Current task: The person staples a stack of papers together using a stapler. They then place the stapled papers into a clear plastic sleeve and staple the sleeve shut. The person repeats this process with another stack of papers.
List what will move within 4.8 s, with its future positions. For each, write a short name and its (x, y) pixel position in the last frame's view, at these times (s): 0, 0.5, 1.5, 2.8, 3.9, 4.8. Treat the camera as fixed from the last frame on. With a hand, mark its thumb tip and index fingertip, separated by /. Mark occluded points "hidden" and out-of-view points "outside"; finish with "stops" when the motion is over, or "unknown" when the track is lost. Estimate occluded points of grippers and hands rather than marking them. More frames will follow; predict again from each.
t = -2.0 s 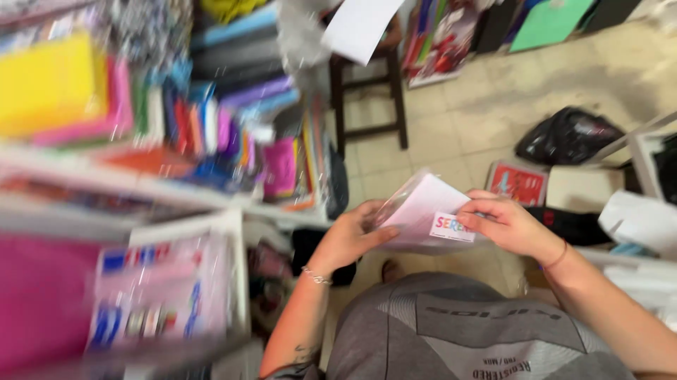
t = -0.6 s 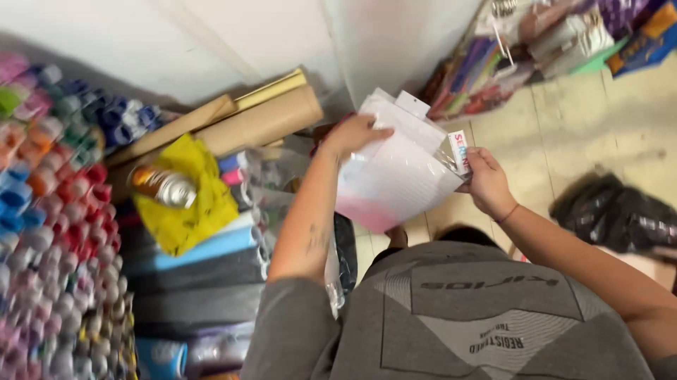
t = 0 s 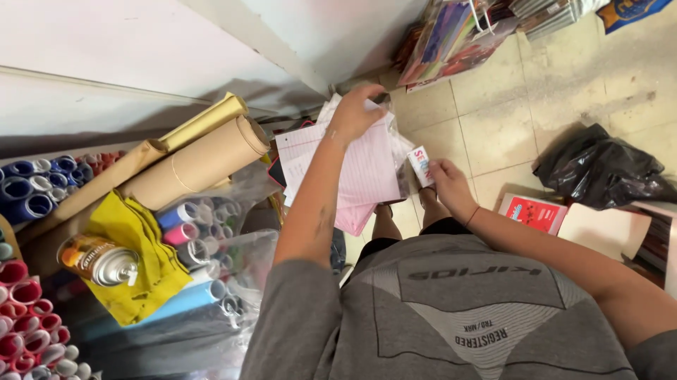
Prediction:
clear plastic sleeve: (365, 174) (354, 181) (352, 181) (360, 187) (342, 187) (351, 193)
SERENE label card: (421, 166) (403, 158) (381, 169) (408, 189) (382, 194) (400, 198)
lined paper sheet: (336, 164) (336, 164) (336, 171) (344, 177) (337, 183) (333, 186)
left hand: (382, 114)/(380, 94) (406, 187)/(407, 168) (374, 198)/(376, 182) (406, 206)/(408, 193) (381, 211)/(380, 199) (403, 211)/(399, 206)
right hand: (427, 163)/(422, 168) (407, 158)/(409, 158) (384, 196)/(389, 181) (424, 183)/(408, 167) (394, 203)/(381, 179) (376, 171)/(353, 153)

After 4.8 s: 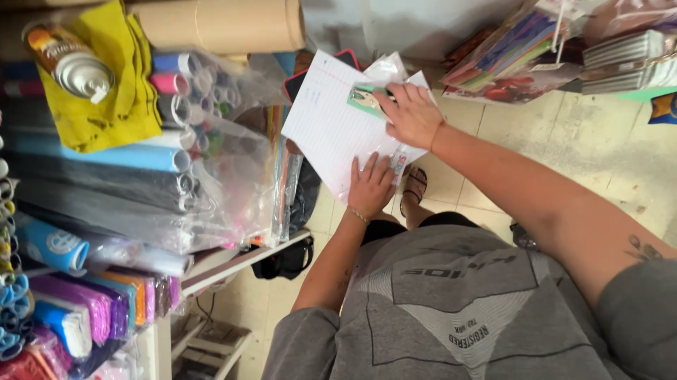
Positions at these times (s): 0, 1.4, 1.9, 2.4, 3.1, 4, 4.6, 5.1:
clear plastic sleeve: (354, 137) (369, 131) (355, 138) (361, 132) (364, 138) (364, 141) (353, 141) (363, 140)
SERENE label card: (398, 164) hidden hidden (387, 186) (396, 190) (377, 192) stops
mint green stapler: (372, 101) (402, 113) (347, 100) (344, 105) (344, 105) (344, 105) (340, 104) (383, 194)
metal hole punch: (370, 97) (437, 105) (384, 95) (423, 176) (434, 184) (407, 174) (355, 138) (355, 138)
left hand: (394, 179)/(393, 171) (335, 156)/(332, 153) (338, 185)/(344, 177) (363, 202)/(363, 195) (363, 186)/(366, 193) stops
right hand: (389, 127)/(377, 97) (416, 143)/(439, 114) (367, 127)/(384, 110) (398, 192)/(408, 180) (406, 197)/(416, 183) (389, 184)/(395, 171) (364, 123)/(368, 84) (392, 203)/(391, 204)

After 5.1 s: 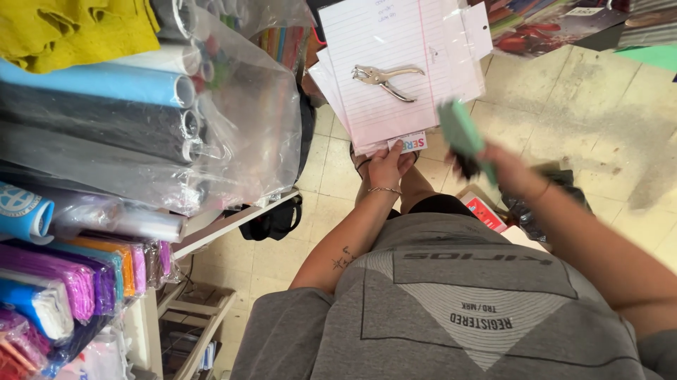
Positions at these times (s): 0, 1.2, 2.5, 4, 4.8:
mint green stapler: (465, 140) (432, 173) (425, 160) (418, 163) (412, 167)
right hand: (455, 153)/(444, 155) (418, 196)/(427, 182) (410, 176)/(419, 169) (402, 178)/(412, 174) (395, 186)/(403, 163)

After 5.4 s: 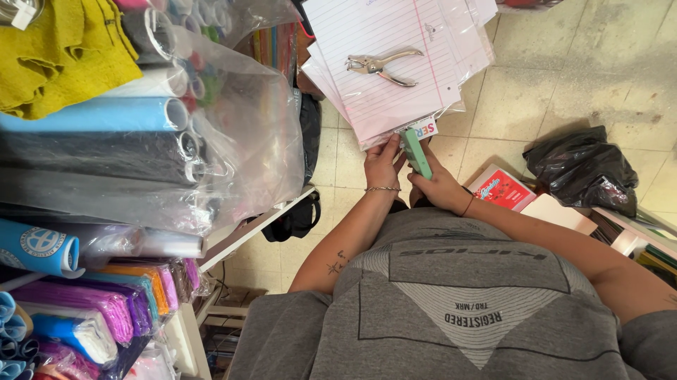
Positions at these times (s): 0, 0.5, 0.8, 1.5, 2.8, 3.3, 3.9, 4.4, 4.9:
clear plastic sleeve: (402, 72) (402, 69) (400, 68) (402, 75) (401, 74) (401, 74) (403, 74) (393, 68) (387, 64)
SERENE label card: (418, 131) (417, 132) (415, 133) (416, 135) (413, 132) (413, 132) (413, 132) (411, 134) (400, 142)
mint green stapler: (416, 153) (417, 152) (461, 154) (383, 20) (383, 20) (383, 20) (383, 20) (366, 19) (474, 8)
metal hole punch: (382, 65) (382, 65) (382, 65) (374, 68) (423, 155) (422, 154) (433, 175) (378, 24) outside
left hand: (400, 133)/(395, 136) (400, 133)/(394, 136) (401, 140)/(395, 141) (395, 137)/(394, 134) (409, 134)/(404, 135) (410, 136)/(403, 136) (407, 130)/(403, 133) (380, 128)/(390, 128) (382, 117)/(372, 122)
right hand: (404, 171)/(405, 159) (404, 178)/(411, 161) (465, 172)/(466, 162) (381, 75)/(384, 48) (413, 171)/(417, 176) (410, 162)/(416, 177) (426, 194)/(429, 182) (392, 51)/(392, 20) (462, 32)/(501, 7)

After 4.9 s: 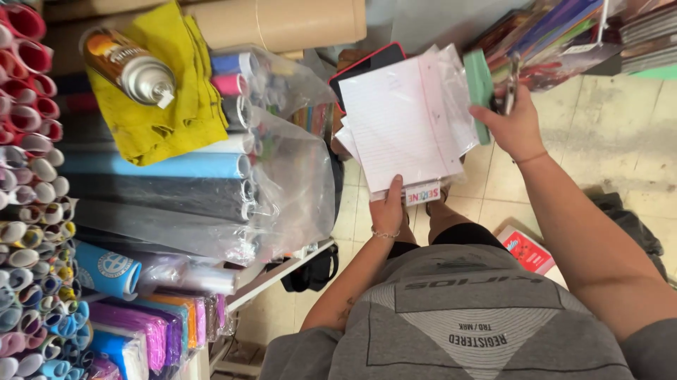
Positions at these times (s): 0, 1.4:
clear plastic sleeve: (410, 132) (441, 207)
SERENE label card: (421, 194) (400, 241)
mint green stapler: (479, 93) (444, 137)
left hand: (406, 173)/(397, 178) (453, 207)/(443, 198)
right hand: (470, 110)/(501, 92) (485, 191)/(472, 155)

